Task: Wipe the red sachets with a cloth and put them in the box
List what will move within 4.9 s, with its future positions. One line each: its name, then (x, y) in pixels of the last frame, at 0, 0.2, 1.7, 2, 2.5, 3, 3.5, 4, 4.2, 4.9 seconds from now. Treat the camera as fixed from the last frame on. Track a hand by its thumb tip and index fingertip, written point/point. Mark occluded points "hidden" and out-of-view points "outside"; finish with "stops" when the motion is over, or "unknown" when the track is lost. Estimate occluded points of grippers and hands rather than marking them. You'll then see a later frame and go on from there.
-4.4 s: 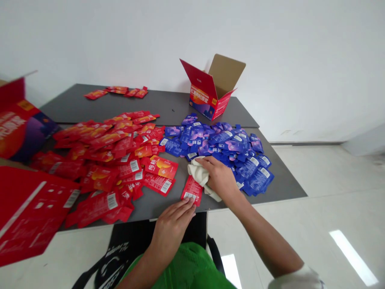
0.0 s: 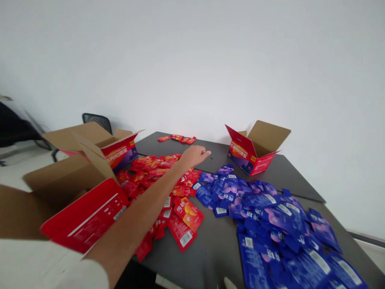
off-white cloth: hidden hidden hidden hidden hidden outside outside outside (208, 286) (213, 279)
red sachet: (191, 140) (191, 140) (195, 140) (200, 140) (222, 137) (251, 271) (217, 263) (216, 263) (218, 244) (216, 240)
left hand: (209, 153)/(203, 158) (204, 150)/(200, 150) (197, 144)/(195, 141) (204, 143)/(200, 140) (222, 135)/(222, 138) (239, 257)/(237, 267) (211, 260)/(211, 239) outside outside outside

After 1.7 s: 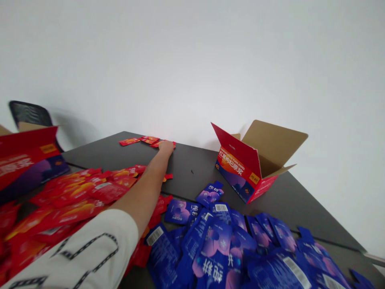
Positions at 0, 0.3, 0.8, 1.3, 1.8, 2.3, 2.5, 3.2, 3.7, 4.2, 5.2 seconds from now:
red sachet: (173, 144) (177, 144) (204, 143) hidden hidden hidden hidden hidden hidden hidden hidden
left hand: (175, 149)/(172, 146) (182, 148)/(178, 145) (204, 139)/(203, 143) unknown

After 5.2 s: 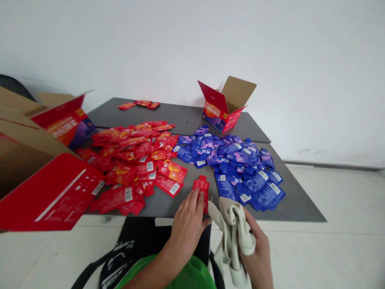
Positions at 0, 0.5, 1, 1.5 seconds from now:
off-white cloth: (232, 237) (241, 249) (241, 241) (198, 197)
red sachet: (201, 193) (202, 193) (197, 193) (187, 201)
left hand: (204, 219)/(202, 192) (188, 199)/(189, 183) (190, 221)/(196, 209) (188, 217)/(193, 211)
right hand: (235, 224)/(235, 207) (242, 235)/(244, 215) (241, 228)/(242, 210) (203, 193)/(194, 180)

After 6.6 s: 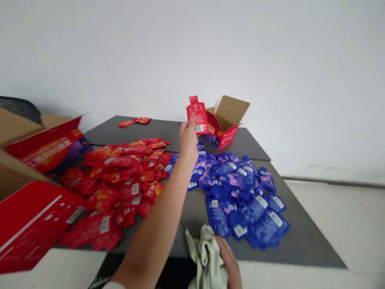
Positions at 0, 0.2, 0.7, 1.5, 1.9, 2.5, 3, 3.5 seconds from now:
off-white cloth: hidden (208, 272) outside (181, 242) (190, 206) (193, 215) (185, 230) (209, 253)
red sachet: (197, 117) (219, 176) (186, 226) (189, 205) (183, 228) (183, 230) (180, 229) (186, 217)
left hand: (190, 119)/(194, 124) (212, 172)/(205, 182) (179, 221)/(181, 210) (178, 260)/(186, 254) (173, 256)/(188, 249) (171, 255)/(187, 250) (174, 257)/(187, 252) (191, 248)/(193, 227)

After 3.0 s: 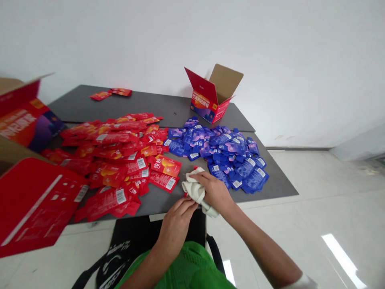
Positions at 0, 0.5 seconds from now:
off-white cloth: (196, 189) (220, 199)
red sachet: (190, 189) (195, 180)
left hand: (189, 209)/(200, 204) (202, 201)/(203, 186)
right hand: (198, 187)/(188, 177) (222, 192)/(223, 178)

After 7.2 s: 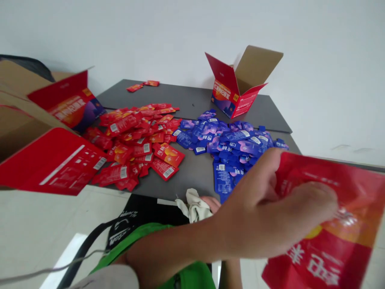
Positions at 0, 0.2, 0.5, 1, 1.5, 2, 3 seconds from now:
off-white cloth: hidden (199, 217) (197, 208) (213, 241) (210, 260) (223, 199) (194, 172)
red sachet: (325, 221) (316, 273) (222, 265) (186, 179) (191, 176) (189, 178) (185, 183)
left hand: (346, 199)/(314, 189) (325, 266)/(293, 258) (223, 247)/(223, 237) (187, 174)/(179, 155) (188, 183)/(191, 165) (180, 211)/(192, 205) (173, 205)/(190, 202)

